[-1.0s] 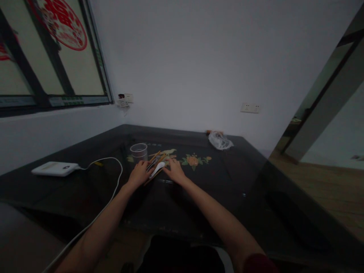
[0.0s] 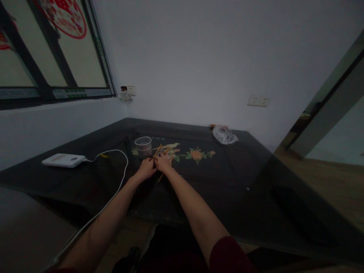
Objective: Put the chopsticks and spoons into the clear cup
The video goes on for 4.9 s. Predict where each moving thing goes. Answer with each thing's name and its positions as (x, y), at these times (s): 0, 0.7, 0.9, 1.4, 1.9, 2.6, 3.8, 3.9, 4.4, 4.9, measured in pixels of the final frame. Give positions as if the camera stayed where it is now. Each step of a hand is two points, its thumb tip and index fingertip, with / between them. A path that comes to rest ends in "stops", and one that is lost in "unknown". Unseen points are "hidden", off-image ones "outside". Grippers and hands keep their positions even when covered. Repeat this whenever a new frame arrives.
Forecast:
pair of wooden chopsticks: (158, 152) (175, 156) (185, 158) (206, 163) (206, 165) (207, 166) (207, 168) (207, 168) stops
white ceramic spoon: hidden hidden (188, 176) (212, 182) (212, 182) (214, 176) stops
wooden chopstick: (162, 175) (184, 178) (197, 181) (223, 184) (223, 183) (221, 183) (214, 182) stops
left hand: (156, 168)/(156, 161) (177, 175)/(176, 169) (188, 178)/(189, 170) (214, 184)/(211, 173) (211, 183)/(209, 173) (207, 177)/(207, 174) (207, 179)/(208, 176) (207, 179)/(207, 176) (207, 178)/(206, 176) (202, 178)/(202, 177)
right hand: (154, 160)/(153, 157) (173, 165)/(171, 161) (185, 167)/(182, 162) (208, 172)/(203, 166) (208, 172)/(205, 163) (220, 167)/(218, 167) stops

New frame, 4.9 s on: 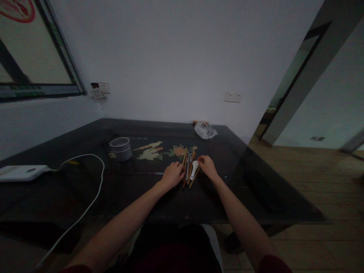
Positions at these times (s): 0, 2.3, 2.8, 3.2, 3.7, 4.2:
clear plastic cup: (121, 149) (122, 149) (133, 149) (142, 150) (167, 151) (171, 152)
right hand: (200, 162)/(198, 161) (124, 161)/(132, 145) (135, 160)/(136, 146) (145, 163)/(147, 148) (167, 167)/(171, 151) (176, 163)/(176, 152)

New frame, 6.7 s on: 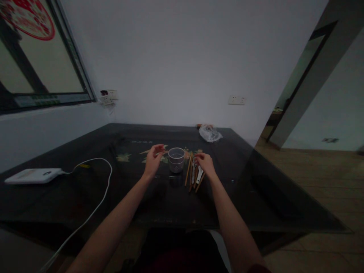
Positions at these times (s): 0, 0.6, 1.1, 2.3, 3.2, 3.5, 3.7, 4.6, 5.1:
pair of wooden chopsticks: (189, 171) (189, 171) (188, 169) (190, 166) (190, 166) (190, 164) (190, 160) (198, 153) (188, 154)
left hand: (164, 152)/(164, 147) (186, 177)/(189, 177) (186, 179)/(183, 182) (186, 179)/(184, 181) (185, 178)/(183, 180) (185, 175)/(184, 180) (188, 171)/(186, 179) (190, 178)/(187, 181) (186, 172)/(185, 173)
right hand: (198, 158)/(194, 156) (195, 161)/(192, 160) (189, 166)/(189, 163) (188, 167)/(189, 163) (189, 164)/(189, 163) (189, 162)/(189, 162) (189, 160)/(190, 160) (195, 147)/(193, 149) (182, 155)/(181, 156)

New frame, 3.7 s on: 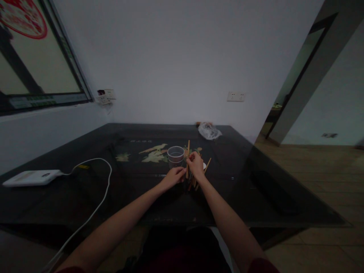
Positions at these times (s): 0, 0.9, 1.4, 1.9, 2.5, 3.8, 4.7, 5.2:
pair of wooden chopsticks: (188, 159) (194, 153) (184, 153) (185, 154) (186, 154) (188, 157) (178, 138) (176, 142)
left hand: (188, 169)/(186, 177) (190, 177)/(187, 180) (186, 170)/(184, 171) (186, 171)/(186, 173) (186, 171)/(186, 174) (179, 164)/(167, 149) (180, 166)/(174, 156) (180, 166)/(174, 155)
right hand: (188, 159)/(189, 159) (194, 146)/(192, 147) (181, 154)/(181, 154) (184, 154)/(183, 153) (184, 155)/(184, 154) (189, 150)/(190, 151) (177, 133)/(178, 134) (175, 139)/(176, 140)

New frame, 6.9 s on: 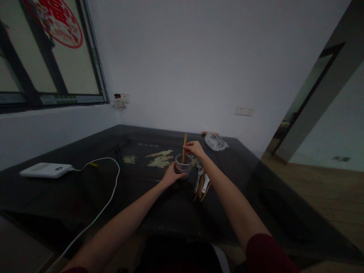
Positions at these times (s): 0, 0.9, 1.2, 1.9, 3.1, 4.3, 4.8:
wooden chopstick: (201, 185) (201, 185) (201, 185) (201, 185) (203, 177) stops
wooden chopstick: (202, 186) (202, 186) (202, 186) (202, 186) (202, 186) (212, 180) (211, 180)
left hand: (185, 174)/(180, 162) (186, 174)/(180, 161) (184, 169)/(176, 154) (208, 184)/(212, 182) (201, 185)/(204, 179) (200, 184)/(201, 184) (202, 186)/(197, 186)
right hand: (183, 147)/(184, 148) (212, 168)/(211, 171) (213, 167)/(212, 172) (213, 171)/(212, 175) (213, 172)/(212, 175) (212, 173)/(211, 176) (213, 176)/(213, 178)

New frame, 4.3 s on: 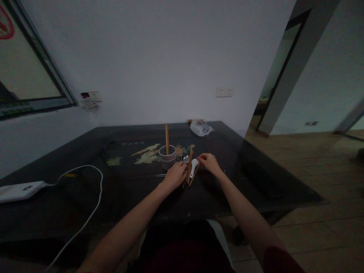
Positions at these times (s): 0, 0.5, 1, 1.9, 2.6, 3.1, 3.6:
wooden chopstick: (196, 171) (196, 171) (196, 170) (196, 171) (197, 175) (201, 178) (200, 177)
right hand: (198, 158)/(197, 161) (199, 161)/(200, 163) (200, 162)/(201, 163) (201, 161)/(200, 161) (200, 164)/(202, 164) (201, 162)/(205, 162) (200, 163)/(203, 163)

